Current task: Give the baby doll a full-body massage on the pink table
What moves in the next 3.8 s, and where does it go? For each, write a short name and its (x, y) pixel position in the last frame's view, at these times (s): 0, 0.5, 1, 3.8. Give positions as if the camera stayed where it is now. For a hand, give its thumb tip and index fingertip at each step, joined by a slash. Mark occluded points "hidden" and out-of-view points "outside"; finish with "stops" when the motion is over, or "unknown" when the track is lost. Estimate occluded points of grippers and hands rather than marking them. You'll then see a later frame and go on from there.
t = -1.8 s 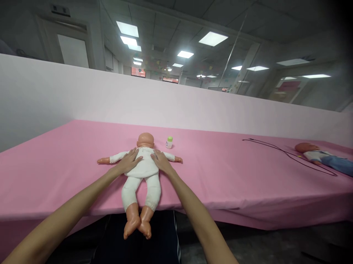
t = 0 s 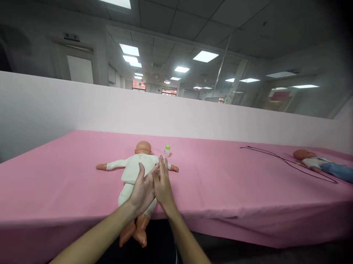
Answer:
left hand: (143, 162)/(165, 162) (125, 213)/(155, 194) (114, 247)/(147, 217) (141, 171)/(138, 174)
right hand: (153, 169)/(158, 156) (143, 223)/(156, 192) (135, 246)/(143, 201) (142, 172)/(141, 175)

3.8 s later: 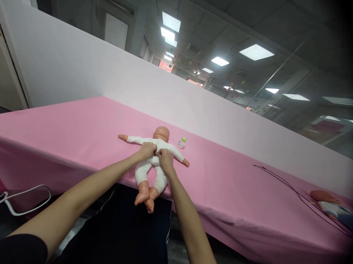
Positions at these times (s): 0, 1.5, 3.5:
left hand: (158, 153)/(154, 154) (158, 140)/(159, 142) (157, 155)/(157, 156)
right hand: (159, 154)/(157, 156) (165, 145)/(163, 145) (161, 156)/(159, 157)

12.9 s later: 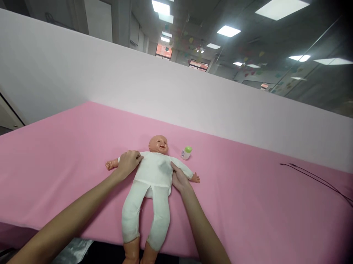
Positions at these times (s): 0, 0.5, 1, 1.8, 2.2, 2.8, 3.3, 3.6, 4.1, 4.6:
left hand: (141, 156)/(140, 161) (141, 155)/(147, 155) (181, 139)/(187, 146) (161, 130)/(173, 131) (161, 127)/(169, 130) (159, 134)/(159, 136) (159, 135)/(157, 138) (160, 135)/(157, 138) (160, 136)/(157, 138) (160, 147)/(162, 139)
right hand: (171, 162)/(166, 162) (176, 165)/(174, 165) (187, 151)/(186, 144) (162, 139)/(167, 130) (154, 138)/(161, 126) unknown

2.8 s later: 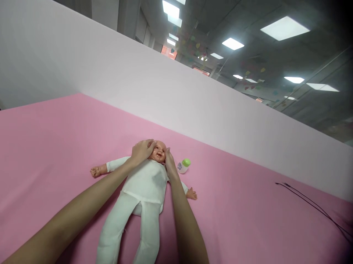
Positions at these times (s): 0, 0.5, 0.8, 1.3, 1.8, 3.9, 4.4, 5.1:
left hand: (155, 142)/(155, 144) (155, 143)/(153, 145) (156, 143)/(152, 145) (156, 144)/(153, 146) (156, 158)/(158, 148) (109, 169)/(104, 169) (126, 157)/(122, 157) (121, 156)/(120, 154)

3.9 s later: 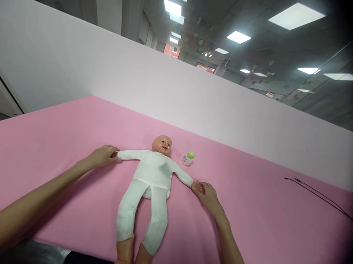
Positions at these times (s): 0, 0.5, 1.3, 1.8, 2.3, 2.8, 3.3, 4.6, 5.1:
left hand: (122, 160)/(117, 160) (136, 149)/(133, 149) (132, 148)/(131, 147) (142, 168)/(148, 167) (129, 146)/(128, 146) (142, 169)/(148, 167) (135, 152)/(134, 150) (138, 159)/(142, 157) (139, 163)/(145, 163)
right hand: (193, 186)/(198, 188) (193, 171)/(191, 168) (187, 169)/(189, 166) (173, 181)/(166, 173) (191, 169)/(191, 168) (170, 180)/(166, 173) (182, 172)/(187, 165) (172, 176)/(174, 170) (170, 180)/(171, 173)

